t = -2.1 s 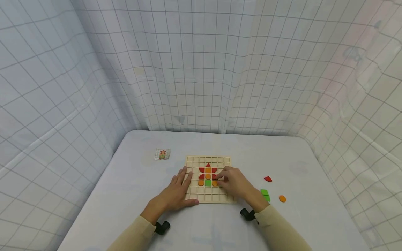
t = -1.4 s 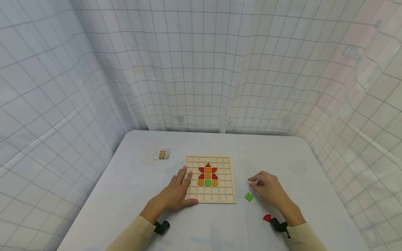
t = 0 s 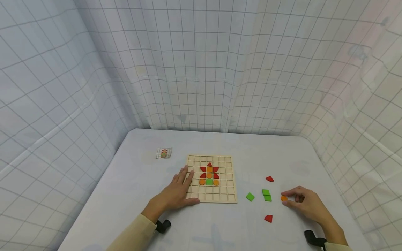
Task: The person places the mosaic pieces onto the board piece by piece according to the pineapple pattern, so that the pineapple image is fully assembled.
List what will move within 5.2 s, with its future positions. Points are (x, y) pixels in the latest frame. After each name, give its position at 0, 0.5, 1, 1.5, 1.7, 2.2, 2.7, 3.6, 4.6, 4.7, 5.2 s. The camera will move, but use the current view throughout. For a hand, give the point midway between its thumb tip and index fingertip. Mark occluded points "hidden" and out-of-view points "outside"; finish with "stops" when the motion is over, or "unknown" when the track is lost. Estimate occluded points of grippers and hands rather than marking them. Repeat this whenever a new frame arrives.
orange round tile: (284, 199) (284, 199) (282, 199) (271, 198) (266, 197) (246, 189) (229, 188) (214, 191) (209, 190) stops
right hand: (276, 199) (275, 199) (272, 200) (263, 199) (257, 197) (239, 191) (222, 188) (206, 193) (202, 191) (202, 191) (217, 187)

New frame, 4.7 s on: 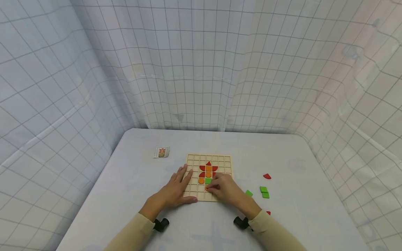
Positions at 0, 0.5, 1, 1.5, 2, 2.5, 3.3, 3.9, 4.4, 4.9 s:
green square tile: (249, 193) (249, 193) (249, 193) (248, 195) (249, 194) (247, 190) (231, 189) (220, 189) (216, 189) (214, 189)
right hand: (201, 189) (215, 186) (237, 190) (239, 195) (239, 194) (238, 190) (224, 189) (212, 190) (210, 191) (207, 191)

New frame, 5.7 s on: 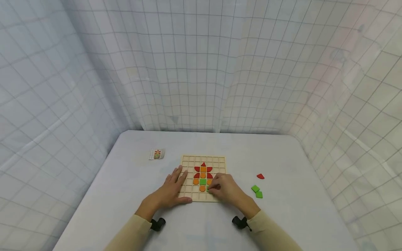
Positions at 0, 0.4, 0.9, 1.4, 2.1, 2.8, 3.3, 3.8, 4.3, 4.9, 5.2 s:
green square tile: (256, 189) (256, 189) (255, 188) (255, 188) (249, 184) (226, 186) (211, 188) (201, 189) (197, 189) stops
right hand: (201, 191) (217, 183) (244, 184) (246, 189) (241, 185) (219, 186) (205, 189) (194, 192) (190, 192) stops

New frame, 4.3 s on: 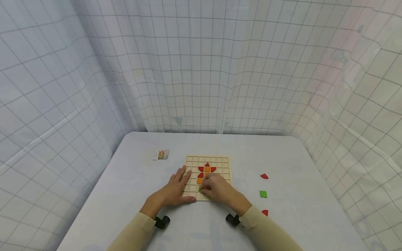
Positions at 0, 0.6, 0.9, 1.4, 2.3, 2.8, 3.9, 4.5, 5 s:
green square tile: (264, 194) (264, 194) (264, 194) (264, 194) (264, 193) (264, 193) (261, 194) (243, 189) (221, 191)
right hand: (194, 191) (192, 191) (193, 190) (209, 185) (248, 188) (256, 196) (254, 195) (236, 191) (215, 192)

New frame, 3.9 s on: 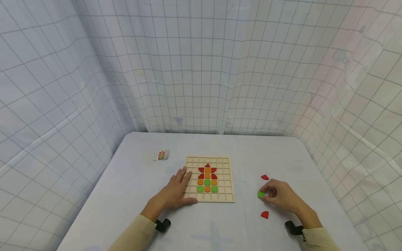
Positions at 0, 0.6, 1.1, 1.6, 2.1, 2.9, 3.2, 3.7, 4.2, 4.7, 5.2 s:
green square tile: (261, 195) (243, 190) (222, 192) (211, 197) (207, 197) stops
right hand: (254, 196) (236, 192) (215, 193) (205, 199) (201, 199) (204, 196) (216, 194) (241, 198) (255, 211) stops

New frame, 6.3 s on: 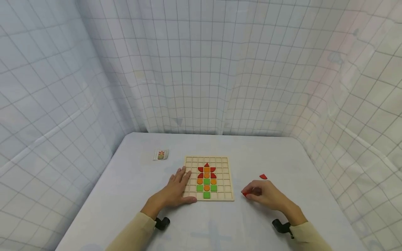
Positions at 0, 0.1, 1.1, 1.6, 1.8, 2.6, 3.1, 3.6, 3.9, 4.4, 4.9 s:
red quarter-circle tile: (245, 194) (243, 192) (222, 190) (217, 194) (217, 194) (214, 196) stops
right hand: (238, 195) (236, 194) (215, 191) (210, 192) (210, 193) (208, 195) (208, 195) (208, 193) (214, 187) (235, 177) (251, 170)

